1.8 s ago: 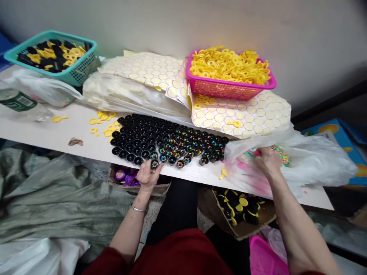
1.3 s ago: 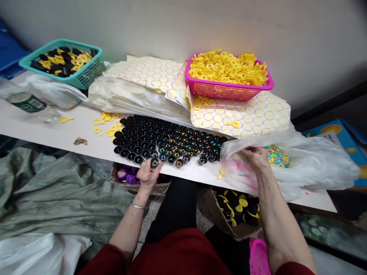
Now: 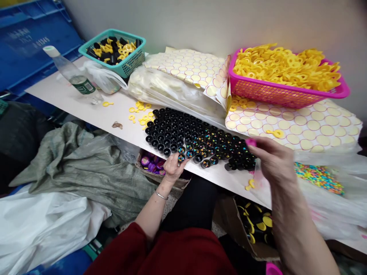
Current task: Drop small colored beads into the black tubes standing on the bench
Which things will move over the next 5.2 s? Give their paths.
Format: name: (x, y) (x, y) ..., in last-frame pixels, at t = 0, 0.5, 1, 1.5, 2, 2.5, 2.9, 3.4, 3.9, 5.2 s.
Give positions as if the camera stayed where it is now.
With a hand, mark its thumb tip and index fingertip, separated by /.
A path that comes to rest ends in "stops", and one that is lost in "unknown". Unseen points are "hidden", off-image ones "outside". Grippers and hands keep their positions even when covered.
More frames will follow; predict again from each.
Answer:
small pink scoop: (251, 143) (242, 140) (235, 138) (229, 136) (265, 153) (306, 173) (287, 167) stops
left hand: (188, 159)/(180, 153) (187, 159)/(179, 153) (187, 159)/(180, 152) (187, 159)/(180, 154) (187, 160)/(180, 153) (187, 159)/(180, 153) (187, 159)/(180, 153) (187, 159)/(180, 153) (188, 161)/(180, 152) (243, 220)/(231, 215)
right hand: (249, 146)/(250, 142) (294, 155)/(299, 157) unknown

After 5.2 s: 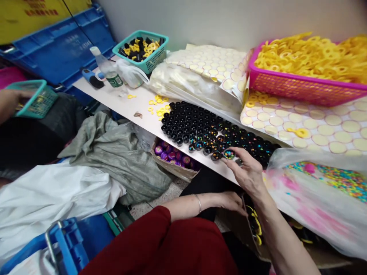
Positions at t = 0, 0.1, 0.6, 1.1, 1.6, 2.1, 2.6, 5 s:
black tube with beads: (229, 154) (224, 142) (214, 134) (211, 132) (213, 124) (233, 126) (225, 126) hidden
right hand: (225, 159)/(227, 149) (220, 146)/(221, 138) (211, 137)/(211, 132) (210, 134)/(210, 128) (212, 127)/(213, 120) (231, 129)/(238, 121) (222, 129)/(223, 124) (305, 166)/(316, 164)

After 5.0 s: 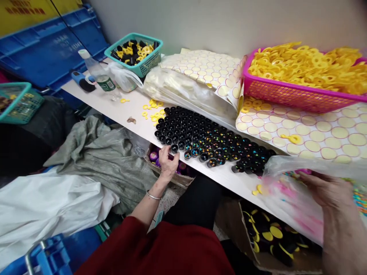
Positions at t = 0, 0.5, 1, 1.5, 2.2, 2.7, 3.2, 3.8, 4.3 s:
small pink scoop: (304, 173) (290, 168) (242, 143) (225, 130) (300, 164) hidden hidden (203, 148) hidden
right hand: (300, 174)/(309, 171) (284, 168)/(293, 163) (238, 145)/(241, 140) (226, 129)/(226, 132) (288, 159)/(292, 158) (291, 167)/(293, 167) unknown

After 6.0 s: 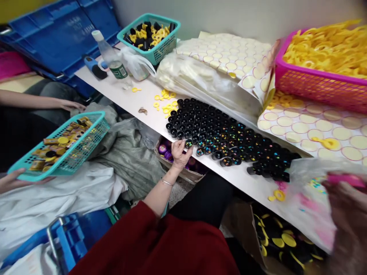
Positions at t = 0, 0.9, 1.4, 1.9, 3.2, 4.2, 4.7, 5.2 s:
small pink scoop: hidden (203, 137) (353, 194) (316, 180) (211, 134) (329, 183) (339, 183) (240, 136)

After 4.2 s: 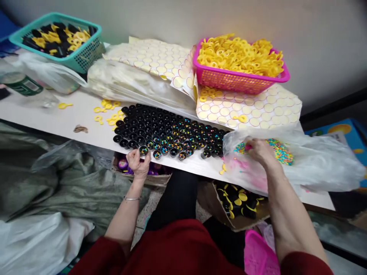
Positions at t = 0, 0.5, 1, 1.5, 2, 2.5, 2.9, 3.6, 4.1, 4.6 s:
small pink scoop: (248, 147) (250, 146) (180, 133) (221, 144) (253, 153) (247, 145) (240, 136) (247, 147) (251, 152) (242, 148)
right hand: (245, 146)/(247, 148) (248, 149)/(253, 145) (177, 136)/(179, 132) (168, 135)/(167, 138) (250, 153)/(251, 153) unknown

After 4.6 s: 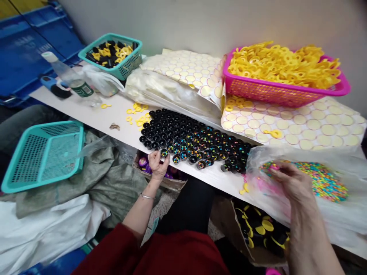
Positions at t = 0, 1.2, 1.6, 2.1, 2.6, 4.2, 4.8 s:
small pink scoop: (274, 167) (225, 125) (207, 126) (227, 132) hidden (279, 163) (270, 166)
right hand: (274, 167)/(280, 168) (221, 126)/(227, 124) (205, 126)/(206, 127) (224, 133)/(225, 131) unknown

